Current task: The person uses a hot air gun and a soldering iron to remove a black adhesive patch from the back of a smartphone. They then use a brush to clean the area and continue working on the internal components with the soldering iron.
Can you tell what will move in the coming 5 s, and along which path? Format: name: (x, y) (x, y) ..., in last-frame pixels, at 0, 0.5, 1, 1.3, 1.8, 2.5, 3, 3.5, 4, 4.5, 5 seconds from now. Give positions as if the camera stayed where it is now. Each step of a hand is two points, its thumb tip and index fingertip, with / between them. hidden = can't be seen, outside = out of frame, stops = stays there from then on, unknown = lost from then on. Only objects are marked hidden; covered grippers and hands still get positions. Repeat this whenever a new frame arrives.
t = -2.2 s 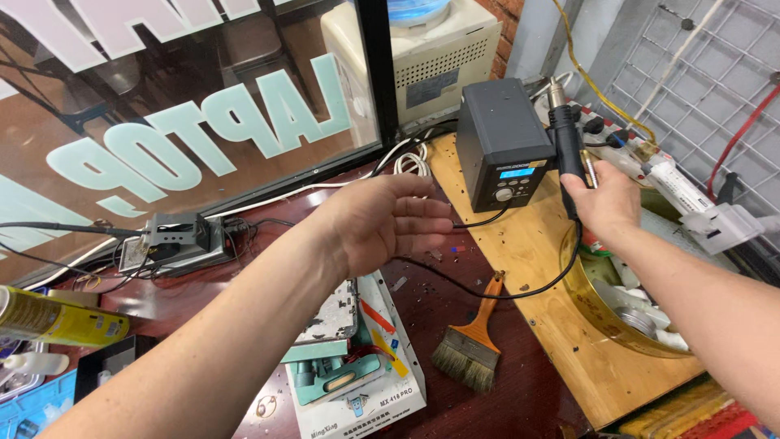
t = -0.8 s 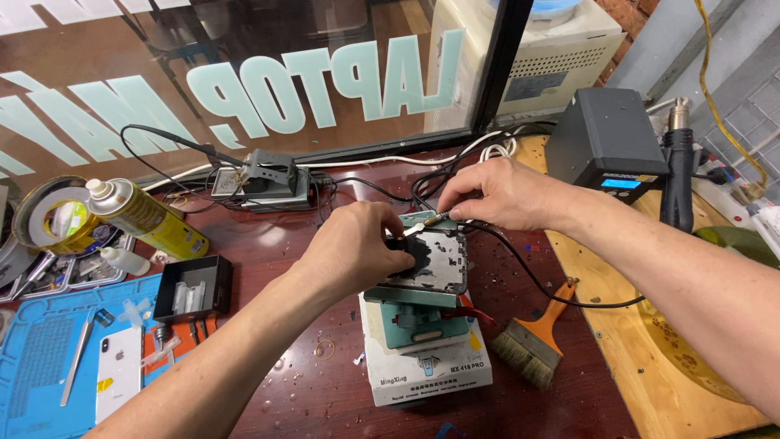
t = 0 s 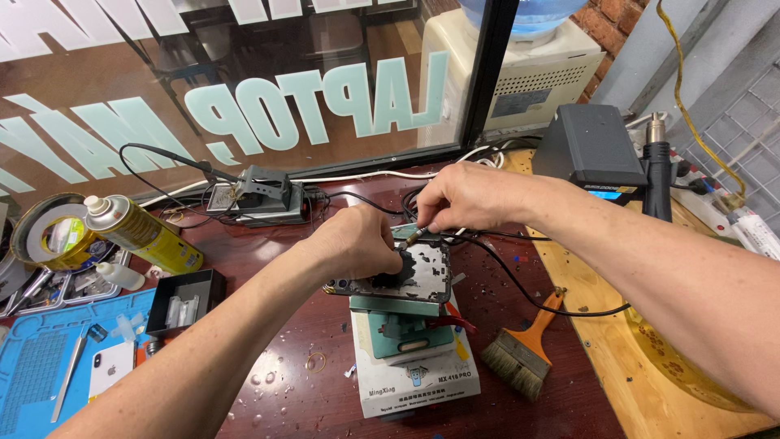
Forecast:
metal craft knife with brass collar: (417, 235) (415, 233) (415, 233) (414, 232) (443, 216) (445, 272) (440, 265) (437, 266) (435, 266) (434, 243) (430, 234)
left hand: (392, 267)/(381, 258) (389, 272)/(378, 257) (390, 271)/(377, 256) (390, 271)/(375, 256) (393, 271)/(389, 232) (385, 285)/(380, 266) (393, 275)/(393, 245) (388, 279)/(384, 252) (389, 289)/(388, 234) (373, 273)/(360, 238) (394, 289)/(374, 249)
right hand: (435, 231)/(426, 226) (429, 232)/(422, 225) (428, 232)/(421, 226) (428, 233)/(419, 227) (458, 217)/(452, 209) (458, 275)/(453, 270) (450, 272)/(453, 267) (448, 271)/(451, 266) (446, 272)/(448, 266) (446, 249)/(449, 242) (446, 236)/(441, 229)

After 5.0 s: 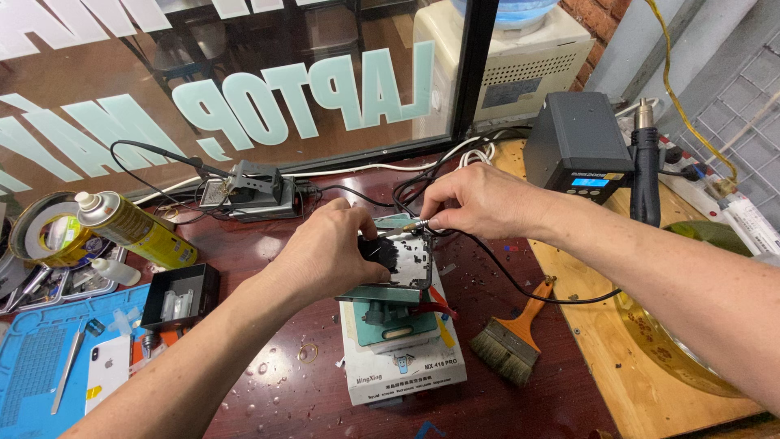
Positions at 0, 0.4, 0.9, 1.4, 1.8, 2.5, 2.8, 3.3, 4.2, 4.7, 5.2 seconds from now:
metal craft knife with brass collar: (419, 224) (415, 220) (411, 220) (405, 223) (406, 222) (407, 233) (408, 233) (408, 236) (409, 246) stops
left hand: (383, 279)/(364, 240) (383, 283)/(363, 243) (384, 283)/(365, 242) (382, 284)/(363, 244) (382, 282)/(361, 243) (381, 282)/(360, 243) (380, 280)/(359, 242) (379, 276)/(361, 239) (375, 274)/(379, 238) (371, 280)/(398, 242) (377, 278)/(373, 253)
right hand: (435, 226)/(430, 219) (430, 218)/(423, 214) (425, 220)/(420, 213) (423, 221)/(419, 215) (424, 222)/(418, 216) (420, 232)/(415, 226) (420, 234)/(414, 226) (419, 237)/(415, 231) (427, 247)/(420, 242) stops

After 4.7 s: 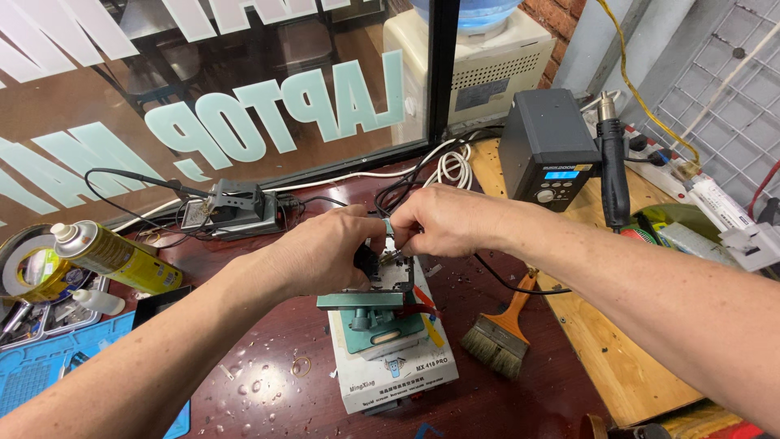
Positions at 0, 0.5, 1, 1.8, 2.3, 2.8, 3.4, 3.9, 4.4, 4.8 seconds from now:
metal craft knife with brass collar: (395, 254) (395, 255) (396, 255) (392, 249) (388, 247) (375, 251) (374, 262) (373, 257) (370, 257) (371, 241)
black adhesive patch: (367, 259) (358, 256) (355, 256) (351, 256) (344, 258) (332, 257) (338, 255) (325, 257) stops
left hand: (359, 287)/(383, 248) (365, 285)/(359, 261) (354, 277)/(359, 256) (359, 272)/(337, 255) (353, 258)/(351, 233) (336, 249)/(344, 225) (340, 252)/(344, 240) (330, 243)/(337, 223) (317, 244)/(325, 233) (332, 248)/(335, 238)
right hand: (408, 252)/(404, 250) (409, 253)/(407, 250) (412, 252)/(408, 247) (405, 248)/(401, 244) (400, 248)/(401, 243) (390, 250)/(391, 246) (390, 263)/(390, 262) (388, 259)/(387, 254) (389, 255)/(388, 253) (391, 238)/(389, 237)

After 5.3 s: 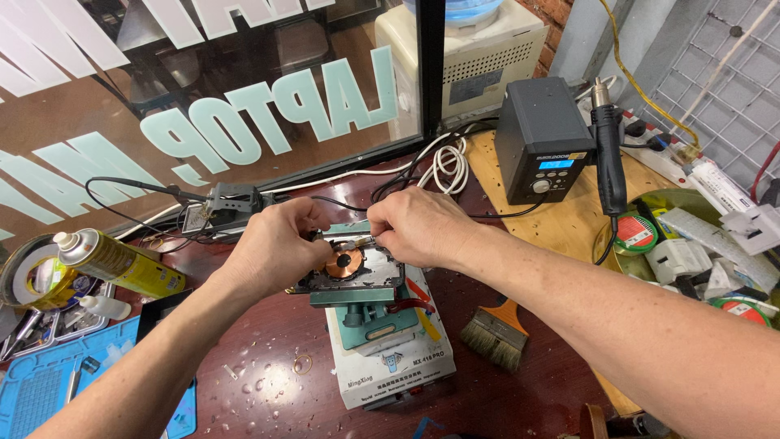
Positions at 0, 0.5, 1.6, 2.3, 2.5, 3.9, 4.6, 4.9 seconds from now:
metal craft knife with brass collar: (368, 235) (367, 238) (373, 235) (374, 242) (373, 243) (394, 233) (404, 219) (401, 241)
black adhesive patch: (321, 254) (319, 255) (321, 260) (325, 257) (325, 257) (318, 357) stops
left hand: (328, 253)/(325, 234) (323, 251)/(319, 233) (325, 251)/(323, 243) (325, 251)/(320, 241) (325, 252)/(318, 243) (325, 263)/(302, 234) (359, 266)/(322, 219) (355, 266)/(334, 237)
right hand: (390, 236)/(384, 238) (387, 239)/(384, 238) (389, 233)/(391, 231) (390, 238)/(391, 241) (391, 239)/(390, 241) (380, 262)/(405, 245) (397, 236)/(405, 226) (394, 265)/(403, 250)

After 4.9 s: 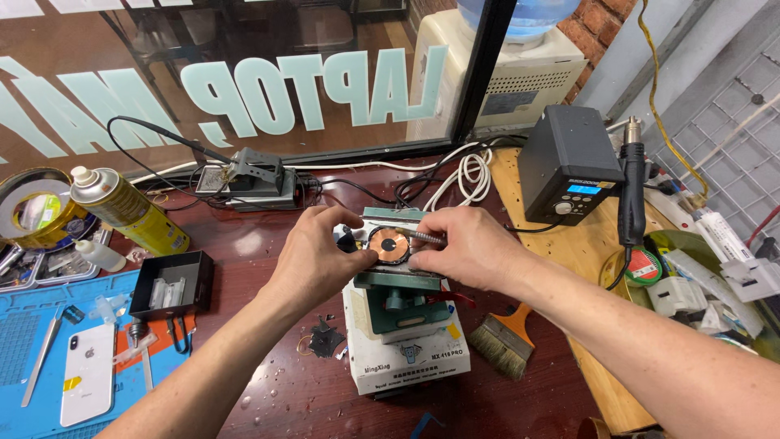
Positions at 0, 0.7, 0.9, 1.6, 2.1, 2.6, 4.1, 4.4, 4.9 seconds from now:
metal craft knife with brass collar: (424, 238) (437, 211) (411, 218) (415, 203) (398, 219) (393, 219) (410, 216) (427, 176) (400, 185)
left hand: (373, 255)/(355, 224) (387, 264)/(364, 229) (386, 264)/(360, 224) (386, 265)/(374, 225) (388, 263)/(384, 222) (386, 261)/(383, 224) (315, 237)/(313, 218) (364, 236)/(354, 211) (401, 167)/(405, 183)
right hand: (415, 260)/(424, 247) (438, 227)/(434, 222) (407, 234)/(414, 228) (416, 221)/(424, 217) (411, 230)/(420, 226) (411, 227)/(422, 223) (415, 226)/(413, 215) (427, 193)/(426, 191) (456, 190)/(451, 187)

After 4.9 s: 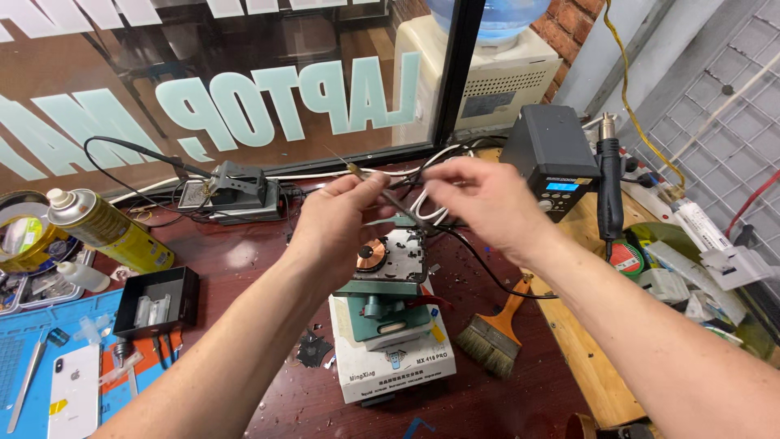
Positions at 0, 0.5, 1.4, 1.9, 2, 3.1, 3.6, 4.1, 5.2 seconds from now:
metal craft knife with brass collar: (380, 191) (283, 228) (326, 231) (343, 226) (345, 223) (337, 212) (333, 217) (296, 237) (318, 248)
orange-handled paintbrush: (497, 327) (497, 326) (448, 197) (499, 194) (511, 185) (470, 185) (452, 217) (424, 182) (414, 194)
left hand: (380, 173)/(385, 189) (296, 195)/(309, 205) (345, 212)/(349, 226) (356, 219)/(367, 227) (353, 219)/(364, 224) (345, 223)/(347, 237) (334, 228)/(342, 238) (304, 241)/(307, 245) (331, 253)/(329, 262)
right hand: (437, 193)/(432, 190) (485, 309)/(507, 312) (448, 177)/(463, 187) (505, 171)/(511, 177) (512, 164)/(516, 170) (471, 160)/(475, 171) (459, 190)/(468, 199) (421, 162)/(431, 167) (431, 166)/(435, 169)

